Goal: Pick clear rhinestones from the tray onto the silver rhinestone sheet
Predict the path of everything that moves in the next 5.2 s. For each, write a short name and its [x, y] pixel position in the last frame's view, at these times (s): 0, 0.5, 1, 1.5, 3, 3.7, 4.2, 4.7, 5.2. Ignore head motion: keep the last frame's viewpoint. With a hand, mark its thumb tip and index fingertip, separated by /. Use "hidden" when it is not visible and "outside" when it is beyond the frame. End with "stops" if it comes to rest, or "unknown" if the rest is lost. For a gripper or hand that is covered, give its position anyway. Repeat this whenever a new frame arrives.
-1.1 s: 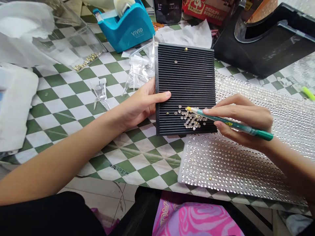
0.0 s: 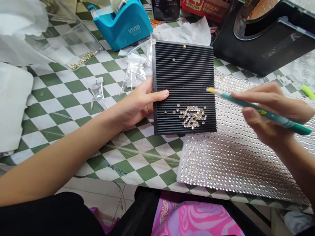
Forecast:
green wax picker pen: [259, 111] [263, 93] [265, 93] [224, 121] [259, 94] [259, 96] [248, 113] [238, 117] [231, 120]
right hand: [239, 106]/[232, 95] [248, 90]/[244, 80] [250, 90]/[246, 79] [208, 117]/[193, 115] [245, 91]/[241, 80] [245, 93]/[241, 83] [237, 110]/[236, 99] [227, 117]/[226, 105] [219, 119]/[211, 110]

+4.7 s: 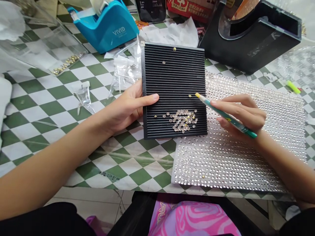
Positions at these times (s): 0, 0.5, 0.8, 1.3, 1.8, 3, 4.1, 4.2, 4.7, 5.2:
black grooved tray: [175, 91] [176, 92] [176, 93] [177, 96] [177, 97] [177, 99] [177, 97] [177, 96] [177, 96] [176, 94]
green wax picker pen: [226, 116] [220, 118] [220, 116] [224, 116] [222, 115] [225, 114] [225, 114] [224, 114] [225, 112] [247, 101]
clear rhinestone: [190, 96] [190, 97] [189, 96] [190, 96] [189, 97] [190, 97] [189, 96] [190, 96] [191, 94] [217, 81]
left hand: [167, 100]/[168, 77] [166, 102]/[169, 81] [165, 102]/[168, 84] [168, 103]/[168, 85] [168, 103]/[169, 84] [166, 105]/[168, 86] [166, 99]/[167, 84] [167, 100]/[169, 85] [167, 99]/[168, 84] [165, 102]/[166, 83]
right hand: [217, 116]/[213, 105] [210, 119]/[200, 110] [211, 117]/[206, 106] [211, 120]/[211, 103] [214, 114]/[211, 103] [217, 115]/[217, 105] [218, 114]/[211, 106] [219, 115]/[211, 107] [219, 114]/[212, 103] [240, 100]/[230, 91]

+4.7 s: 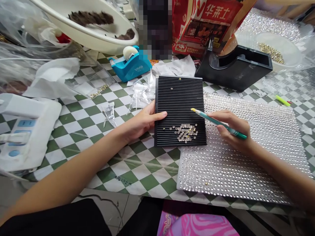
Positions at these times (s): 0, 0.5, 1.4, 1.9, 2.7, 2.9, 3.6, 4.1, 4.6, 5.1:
green wax picker pen: [219, 123] [237, 113] [239, 124] [226, 137] stops
clear rhinestone: [191, 109] [211, 99] hidden hidden hidden hidden hidden hidden hidden hidden
right hand: [215, 125]/[207, 116] [232, 113]/[223, 106] [232, 125]/[224, 111] [222, 138]/[209, 128] stops

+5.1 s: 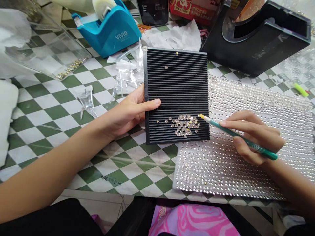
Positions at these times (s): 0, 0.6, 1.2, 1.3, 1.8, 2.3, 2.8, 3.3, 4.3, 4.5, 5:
green wax picker pen: [238, 136] [256, 120] [246, 110] [250, 111] [234, 137] [229, 138] [234, 135] [230, 138] [250, 102] [248, 102] [236, 132]
right hand: [232, 136]/[220, 124] [246, 118]/[239, 103] [238, 107]/[231, 99] [244, 109]/[236, 98] [227, 135]/[217, 126] [223, 136]/[211, 129] [228, 134]/[216, 125] [224, 135]/[214, 126] [243, 101]/[233, 94] [240, 102]/[230, 96] [228, 130]/[216, 122]

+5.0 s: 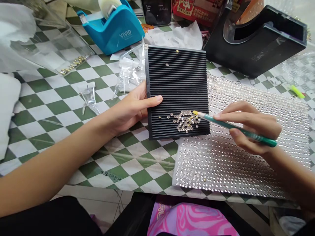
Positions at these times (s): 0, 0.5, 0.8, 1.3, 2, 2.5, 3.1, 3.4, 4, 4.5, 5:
green wax picker pen: [235, 128] [234, 128] [256, 106] [246, 101] [230, 128] [230, 128] [233, 126] [256, 100] [254, 100] [227, 127] [224, 128]
right hand: [227, 128]/[216, 119] [227, 127]/[216, 121] [248, 106]/[244, 90] [239, 100]/[230, 92] [222, 126]/[209, 120] [223, 127]/[212, 119] [226, 126]/[214, 116] [247, 99]/[238, 87] [245, 98]/[239, 88] [219, 128]/[207, 120] [219, 128]/[206, 121]

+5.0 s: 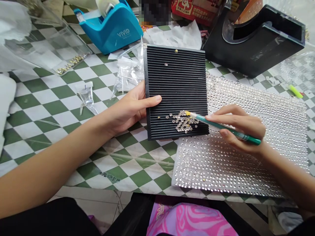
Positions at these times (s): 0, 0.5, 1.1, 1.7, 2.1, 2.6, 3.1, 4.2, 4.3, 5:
green wax picker pen: [223, 128] [230, 126] [226, 128] [223, 127] [246, 108] [243, 99] [241, 113] [246, 95] [247, 94] [238, 95]
right hand: [218, 128]/[205, 121] [224, 127]/[215, 117] [219, 128]/[209, 119] [218, 127]/[207, 118] [240, 109]/[236, 95] [237, 98]/[228, 88] [233, 113]/[227, 101] unknown

